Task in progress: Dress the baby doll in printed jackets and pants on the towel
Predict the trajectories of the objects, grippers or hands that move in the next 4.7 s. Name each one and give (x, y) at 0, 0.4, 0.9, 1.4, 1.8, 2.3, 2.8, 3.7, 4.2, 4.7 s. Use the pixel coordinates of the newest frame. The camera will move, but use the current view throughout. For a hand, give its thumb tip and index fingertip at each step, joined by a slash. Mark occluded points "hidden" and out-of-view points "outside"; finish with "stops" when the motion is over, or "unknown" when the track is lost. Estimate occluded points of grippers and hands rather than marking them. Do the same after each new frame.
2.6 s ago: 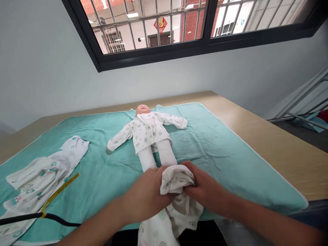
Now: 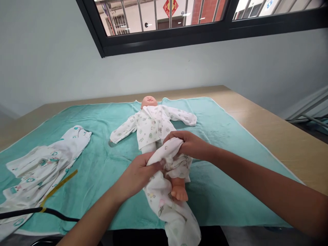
white pants with green animal print: (165, 179) (163, 177) (159, 176) (158, 175) (159, 171) (158, 174) (154, 174) (154, 170) stops
left hand: (167, 159)/(166, 165) (159, 145)/(160, 151) (155, 142)/(150, 154) (146, 145)/(156, 149) (159, 171)/(161, 164) (155, 146)/(160, 146) (149, 144)/(159, 145) (141, 150)/(150, 143) (146, 156)/(154, 151) (154, 165)/(158, 161)
right hand: (175, 150)/(169, 147) (159, 158)/(158, 155) (154, 164)/(153, 157) (157, 167)/(149, 157) (155, 152)/(150, 152) (164, 158)/(151, 151) (155, 172)/(145, 159) (157, 167)/(147, 158) (149, 163)/(145, 159) (152, 157)/(143, 152)

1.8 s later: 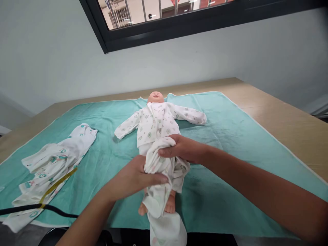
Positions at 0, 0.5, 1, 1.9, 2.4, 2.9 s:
white pants with green animal print: (163, 174) (162, 178) (157, 177) (158, 174) stops
left hand: (163, 175)/(165, 166) (158, 148)/(164, 147) (152, 145)/(163, 145) (144, 152)/(153, 143) (149, 158)/(158, 152) (157, 169)/(162, 163)
right hand: (158, 154)/(153, 153) (168, 160)/(155, 153) (158, 176)/(148, 161) (160, 171)/(150, 160) (152, 166)/(148, 160) (155, 160)/(146, 154)

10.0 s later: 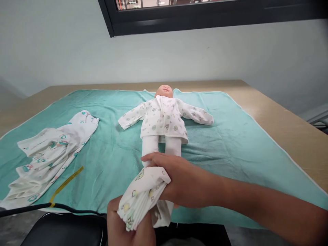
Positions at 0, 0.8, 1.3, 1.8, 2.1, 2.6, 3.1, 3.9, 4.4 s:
white pants with green animal print: (146, 195) (147, 191) (152, 175) (152, 173) (156, 162) (158, 161) (164, 163) (165, 167) (162, 169)
white jacket with grey-green print: (163, 118) (163, 118) (163, 118) (163, 118) (163, 118) (163, 118) (167, 113) (184, 110) (184, 110)
left hand: (141, 194)/(137, 199) (143, 190)/(134, 188) (147, 175)/(142, 166) (147, 173)/(147, 153) (145, 158)/(145, 147) (152, 151)/(147, 139) (158, 128)/(159, 122) (149, 165)/(154, 153) (145, 155)/(146, 155)
right hand: (150, 196)/(147, 178) (150, 194)/(142, 172) (163, 183)/(147, 167) (161, 176)/(153, 173) (161, 165)/(156, 161) (165, 157)/(155, 150) (176, 132)/(175, 129) (173, 151)/(174, 151) (158, 161)/(162, 156)

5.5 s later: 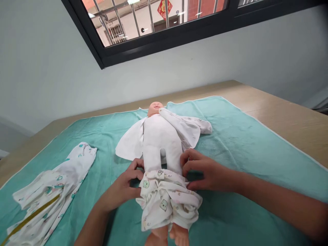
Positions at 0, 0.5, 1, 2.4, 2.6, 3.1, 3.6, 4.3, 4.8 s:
white pants with green animal print: (168, 198) (167, 191) (167, 188) (170, 166) (169, 167) (169, 160) (167, 161) (165, 158) (166, 157)
baby doll: (161, 141) (161, 141) (161, 141) (161, 141) (161, 141) (163, 135) stops
left hand: (149, 191)/(147, 188) (143, 164)/(144, 167) (149, 162)/(150, 159) (149, 137)/(149, 136) (149, 141)/(148, 140) (144, 128)/(141, 133) unknown
right hand: (188, 188)/(187, 180) (187, 163)/(190, 168) (183, 176)/(186, 178) (178, 134)/(179, 129) (179, 136)/(179, 132) (174, 120)/(180, 127) (175, 127)/(182, 132) (180, 138)/(177, 138) (180, 133)/(181, 132)

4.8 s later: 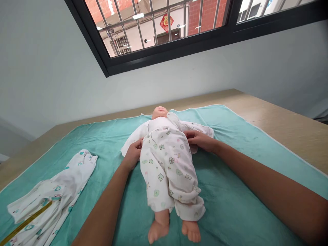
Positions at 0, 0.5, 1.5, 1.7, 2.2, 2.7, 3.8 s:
left hand: (150, 148)/(149, 149) (155, 147)/(152, 146) (163, 124)/(161, 124) (161, 128)/(157, 131) (164, 125)/(162, 132) (162, 132)/(158, 135) (158, 133)/(154, 137)

